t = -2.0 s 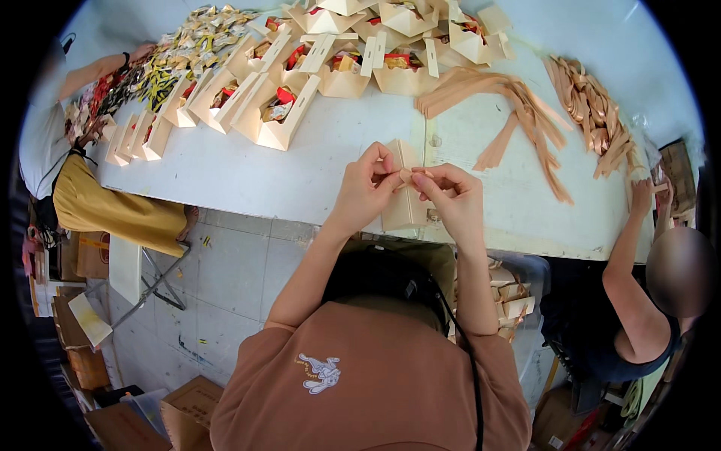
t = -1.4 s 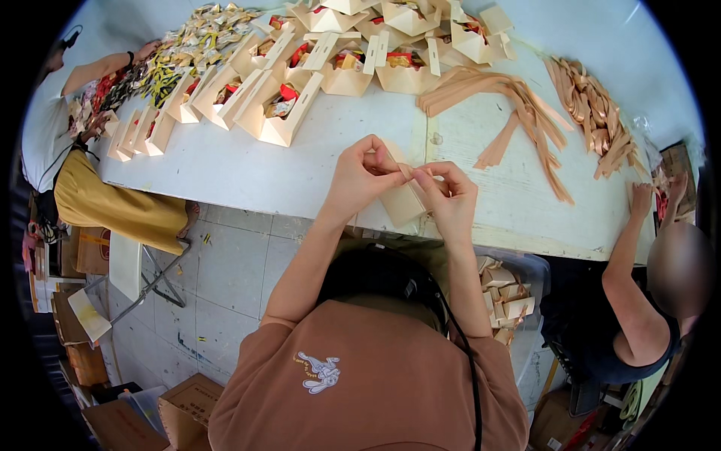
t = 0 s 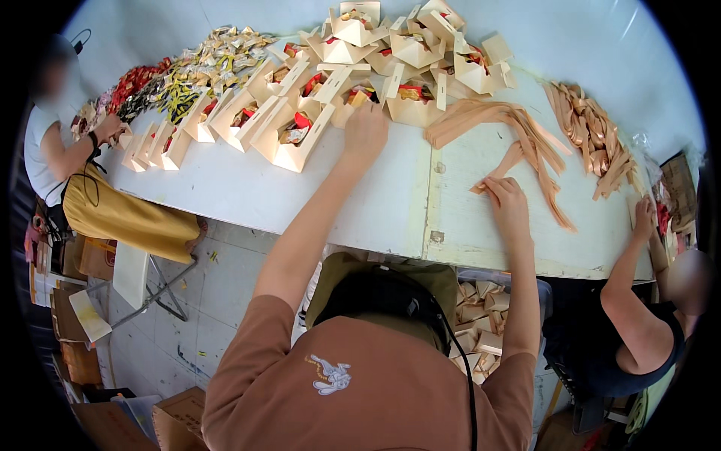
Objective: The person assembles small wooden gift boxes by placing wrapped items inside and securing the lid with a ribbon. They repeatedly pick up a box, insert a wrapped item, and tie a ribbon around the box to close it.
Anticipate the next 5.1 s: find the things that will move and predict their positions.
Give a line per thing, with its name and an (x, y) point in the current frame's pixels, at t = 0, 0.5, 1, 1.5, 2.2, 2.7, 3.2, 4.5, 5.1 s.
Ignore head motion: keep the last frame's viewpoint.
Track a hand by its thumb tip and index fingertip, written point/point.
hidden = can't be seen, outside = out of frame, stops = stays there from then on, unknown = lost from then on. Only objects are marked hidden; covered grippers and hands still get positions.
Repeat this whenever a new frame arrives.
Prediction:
cream folding gift box: (358, 98) (377, 175) (385, 185) (385, 185) (386, 185) (390, 185) (383, 180) (398, 209) (413, 203)
peach satin ribbon: (498, 171) (493, 178) (480, 182) (477, 185) (460, 172) (457, 168) (451, 167) (371, 177) (461, 185)
cream folding gift box: (292, 134) (292, 134) (292, 134) (313, 139) (304, 144) stops
left hand: (380, 119)/(379, 110) (399, 220)/(403, 200) (275, 174)/(283, 147) (329, 156)/(328, 145) (403, 210)/(401, 215) (411, 213)/(404, 206) (425, 208)/(418, 202) (358, 173)/(362, 175) (383, 217)/(383, 189)
right hand: (492, 191)/(487, 180) (486, 203)/(485, 195) (468, 216)/(466, 208) (439, 208)/(437, 212) (421, 202)/(418, 205) (430, 207)/(423, 214) (432, 202)/(426, 213) (381, 179)/(382, 174) (391, 197)/(400, 195)

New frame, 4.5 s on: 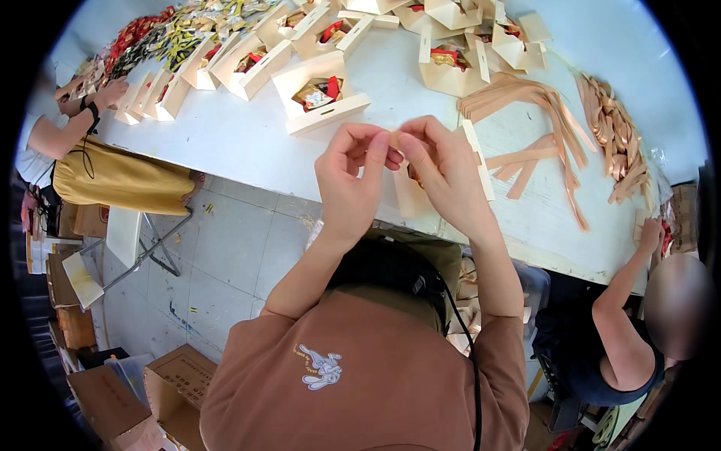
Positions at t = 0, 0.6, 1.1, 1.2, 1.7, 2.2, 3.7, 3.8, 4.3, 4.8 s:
cream folding gift box: (424, 180) (436, 173) (437, 170) (435, 172) (436, 174) (428, 176) (436, 146) stops
peach satin ribbon: (397, 140) (491, 163) (491, 166) (430, 165) (434, 159) (439, 163) (448, 123) (451, 114) (460, 107) (463, 111)
left hand: (383, 134)/(386, 137) (401, 185)/(404, 153) (370, 168)/(371, 147) (327, 170)/(327, 151) (382, 169)/(381, 172) (333, 94)/(353, 111) (453, 143)/(456, 140) (453, 137)/(451, 138) (447, 88)/(437, 86) (461, 103)/(450, 109)
right hand: (408, 144)/(408, 138) (413, 164)/(422, 163) (409, 164)/(424, 146) (444, 158)/(470, 133) (493, 164)/(488, 166) (557, 166)/(556, 172) (468, 130)/(461, 115) (469, 126)/(470, 116) (487, 100)/(479, 99) (481, 133)/(486, 116)

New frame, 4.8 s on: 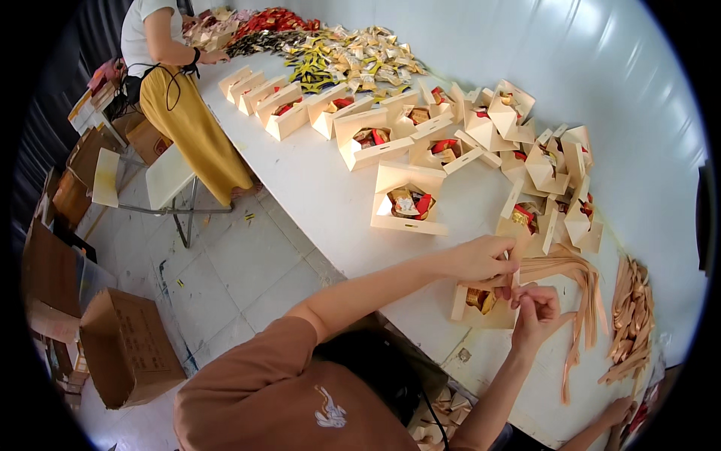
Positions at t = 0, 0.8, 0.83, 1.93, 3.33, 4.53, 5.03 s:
cream folding gift box: (484, 302) (484, 302) (484, 302) (484, 302) (484, 302) (484, 302) (521, 282)
left hand: (517, 269)/(505, 270) (513, 275)/(514, 271) (512, 275)/(513, 272) (512, 278)/(517, 274) (514, 273)/(512, 266) (508, 266)/(506, 263) (483, 215)/(479, 217)
right hand: (520, 299)/(530, 288) (527, 280)/(523, 261) (525, 281)/(522, 262) (526, 284)/(522, 281) (535, 283)/(530, 281) (536, 285)/(530, 284) (556, 284)/(551, 284)

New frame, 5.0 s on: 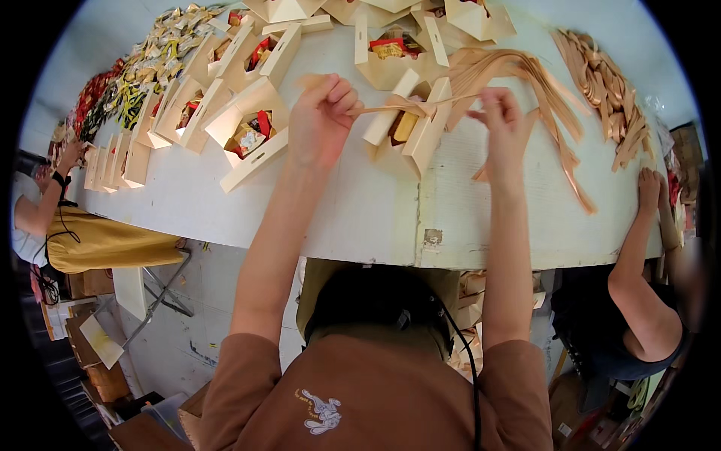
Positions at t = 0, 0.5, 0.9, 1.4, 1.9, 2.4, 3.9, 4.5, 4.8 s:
cream folding gift box: (408, 124) (409, 131) (410, 125) (405, 133) (401, 148) (407, 156) (407, 171) (415, 187) (398, 186)
peach satin ribbon: (412, 107) (408, 115) (407, 118) (404, 111) (410, 132) (409, 136) (411, 141) (426, 137) (413, 150)
left hand: (330, 81)/(329, 86) (402, 133)/(386, 109) (407, 127)/(390, 114) (416, 133)/(400, 118) (374, 143)/(371, 147) (395, 153)/(391, 157) (391, 150)/(395, 148) (414, 150)/(407, 132) (400, 146)/(382, 135)
right hand: (486, 91)/(481, 95) (439, 113)/(442, 94) (409, 172)/(430, 92) (384, 181)/(411, 96) (468, 112)/(479, 122) (426, 136)/(427, 129) (450, 126)/(454, 121) (437, 108)/(444, 105) (417, 172)/(421, 174)

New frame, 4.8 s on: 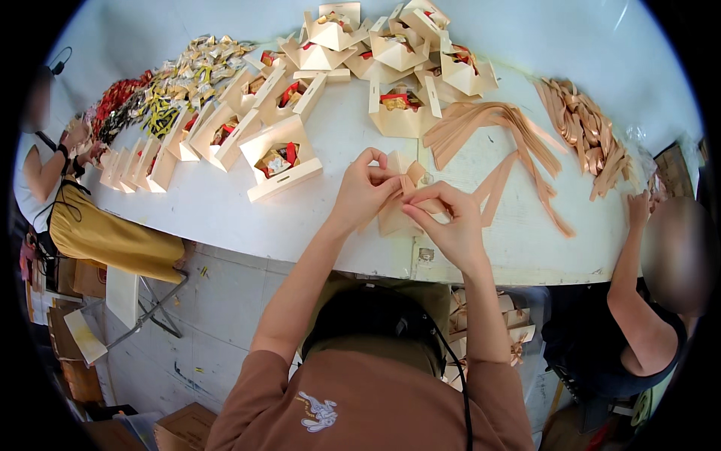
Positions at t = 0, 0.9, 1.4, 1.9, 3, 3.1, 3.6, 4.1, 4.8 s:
cream folding gift box: (399, 197) (412, 210) (420, 215) hidden hidden hidden hidden hidden hidden
peach satin ribbon: (410, 182) (414, 190) (421, 209) hidden hidden hidden hidden hidden hidden
cream folding gift box: (279, 159) (279, 159) (279, 159) (279, 159) (337, 191) stops
peach satin ribbon: hidden hidden hidden hidden (481, 182) (481, 179) (467, 170) (457, 204) (439, 183)
left hand: (399, 180)/(385, 171) (415, 197)/(394, 187) (395, 211)/(373, 200) (299, 217)/(300, 201) (355, 206)/(344, 181) (352, 206)/(344, 182) (375, 225)/(381, 203) (422, 214)/(422, 190) (356, 224)/(357, 210)
right hand: (412, 195)/(415, 198) (418, 200)/(427, 193) (448, 206)/(452, 212) (536, 327)/(540, 320) (466, 197)/(463, 189) (465, 191)/(460, 186) (420, 193)/(429, 166) (511, 173)/(504, 163) (386, 213)/(386, 216)

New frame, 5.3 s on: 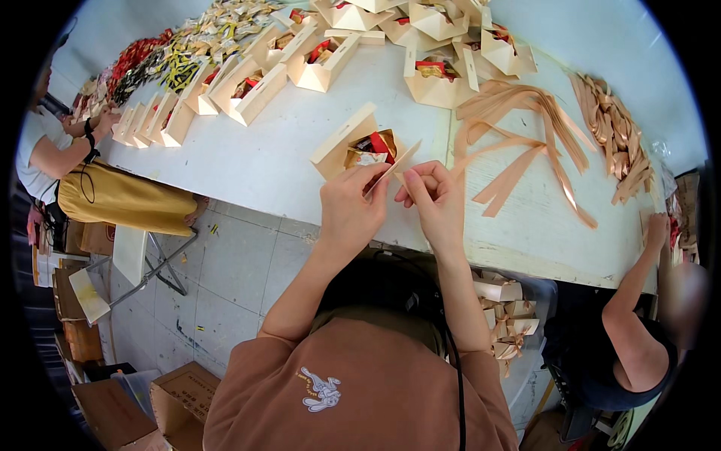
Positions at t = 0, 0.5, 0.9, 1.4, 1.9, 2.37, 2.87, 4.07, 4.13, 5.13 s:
cream folding gift box: (366, 151) (368, 152) (367, 155) (388, 170) (389, 168) (392, 168) (400, 163) (401, 181) stops
peach satin ribbon: (465, 161) (461, 161) (459, 157) (388, 144) (446, 125) (446, 140) (447, 162) (420, 161) (419, 162) (445, 117)
left hand: (382, 177)/(385, 165) (387, 182)/(390, 166) (406, 178)/(403, 174) (324, 130)/(327, 130) (366, 164)/(372, 141) (365, 165)/(373, 139) (356, 160)/(358, 131) (351, 157)/(354, 155) (351, 154)/(357, 155) (428, 145)/(430, 134)
right hand: (407, 172)/(406, 177) (404, 170)/(404, 175) (419, 174)/(419, 163) (440, 138)/(441, 130) (381, 135)/(391, 144) (374, 146)/(383, 150) (363, 154)/(377, 157) (514, 152)/(517, 133) (482, 165)/(485, 140) (424, 122)/(439, 117)

